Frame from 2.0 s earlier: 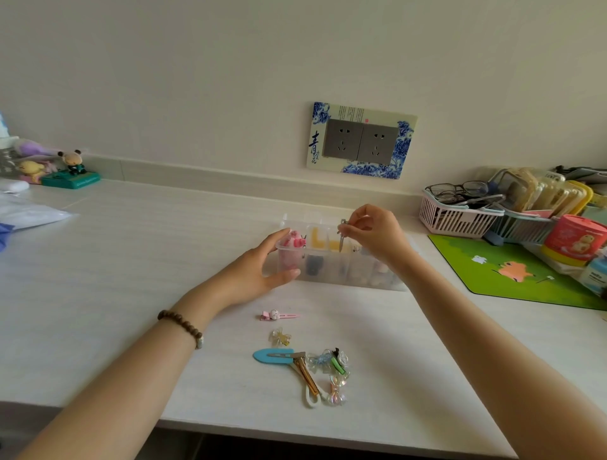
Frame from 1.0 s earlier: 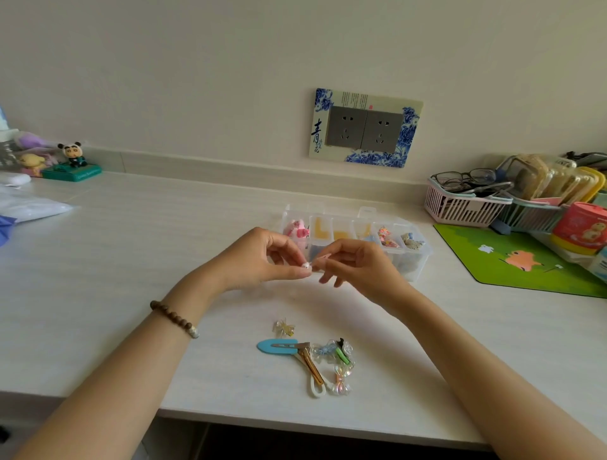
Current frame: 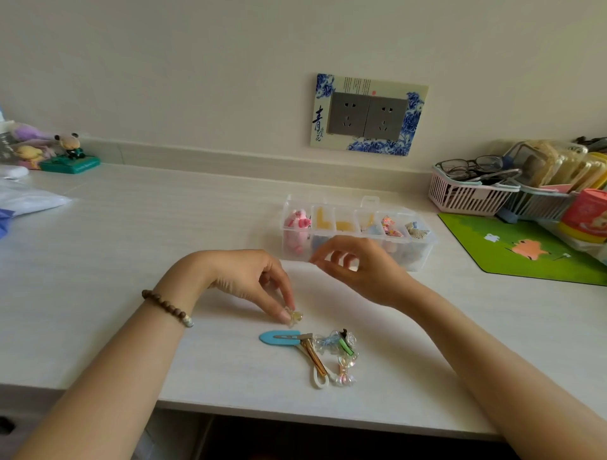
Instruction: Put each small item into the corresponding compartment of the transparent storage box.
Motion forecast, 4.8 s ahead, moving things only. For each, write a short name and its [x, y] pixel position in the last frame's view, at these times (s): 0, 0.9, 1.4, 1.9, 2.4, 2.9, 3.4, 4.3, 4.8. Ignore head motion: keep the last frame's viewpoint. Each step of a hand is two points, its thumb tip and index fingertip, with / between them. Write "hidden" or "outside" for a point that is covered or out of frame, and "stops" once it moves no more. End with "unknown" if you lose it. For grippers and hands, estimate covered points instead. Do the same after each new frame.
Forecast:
large blue hair clip: [283, 338] [283, 338] [287, 336] [326, 256] [349, 220] hidden hidden hidden hidden
white and gold hair clip: [316, 362] [316, 362] [316, 362] [316, 362] [316, 362] [316, 362] [308, 291] hidden hidden
small clear and blue clip: [327, 341] [327, 341] [327, 341] [327, 341] [327, 341] [327, 341] [327, 341] [327, 341] [333, 278]
left hand: [296, 322]/[299, 310] [306, 245]/[308, 238] [290, 346]/[293, 330] [329, 271]/[323, 265] [312, 286]/[309, 270] [313, 361]/[325, 328] [308, 286]/[304, 287] [335, 296]/[332, 283] [330, 278]/[329, 278]
right hand: [319, 260]/[310, 262] [325, 206]/[320, 200] [325, 278]/[318, 278] [338, 257]/[332, 244] [358, 205]/[347, 200] [348, 262]/[337, 260] [324, 279]/[313, 272] [348, 211]/[350, 201] [332, 271]/[327, 266]

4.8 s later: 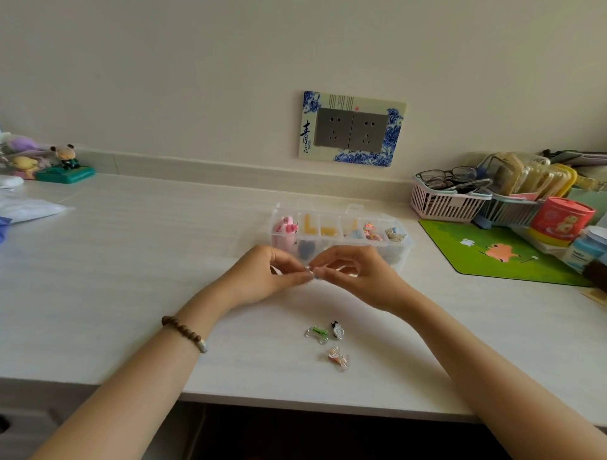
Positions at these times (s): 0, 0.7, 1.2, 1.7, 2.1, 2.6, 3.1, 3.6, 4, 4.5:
small clear and black clip: [338, 330] [338, 330] [336, 329] [320, 213] hidden hidden hidden hidden hidden hidden
small clear and green clip: [318, 334] [318, 334] [318, 334] [318, 334] [318, 334] [324, 341] [294, 280] [292, 283] [294, 280] [309, 202]
small clear and orange clip: [338, 359] [338, 359] [338, 359] [338, 359] [338, 359] [339, 365] [325, 303] hidden hidden hidden
left hand: [314, 278]/[313, 278] [299, 263]/[294, 219] [304, 269]/[299, 222] [303, 270]/[297, 220] [303, 271]/[295, 222] [332, 339]/[330, 323] [304, 286]/[295, 280] [275, 238]/[273, 226] [274, 254]/[285, 216] [280, 255]/[285, 215]
right hand: [315, 271]/[311, 267] [316, 207]/[314, 203] [337, 334]/[329, 319] [315, 215]/[319, 213] [321, 234]/[317, 229] [338, 366]/[331, 348] [323, 305]/[320, 299] [311, 217]/[307, 211] [292, 286]/[292, 274] [310, 204]/[311, 200]

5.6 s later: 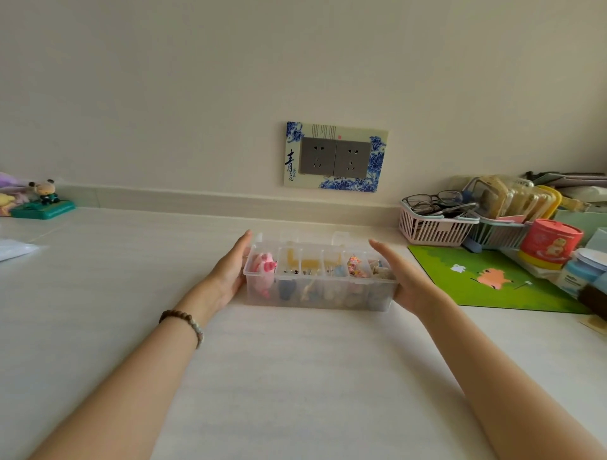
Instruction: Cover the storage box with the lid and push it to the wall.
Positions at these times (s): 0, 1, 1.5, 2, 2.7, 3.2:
clear storage box with yellow handle: [321, 278] [320, 285] [319, 286] [321, 289] [357, 240] [360, 217]
left hand: [254, 228]/[266, 250] [263, 226]/[260, 230] [265, 264]/[275, 270] [280, 280]/[262, 236] [346, 251]/[342, 224] [353, 224]/[349, 203]
right hand: [365, 244]/[358, 254] [382, 243]/[386, 244] [376, 270]/[379, 262] [362, 291]/[375, 248] [377, 258]/[375, 229] [379, 235]/[376, 207]

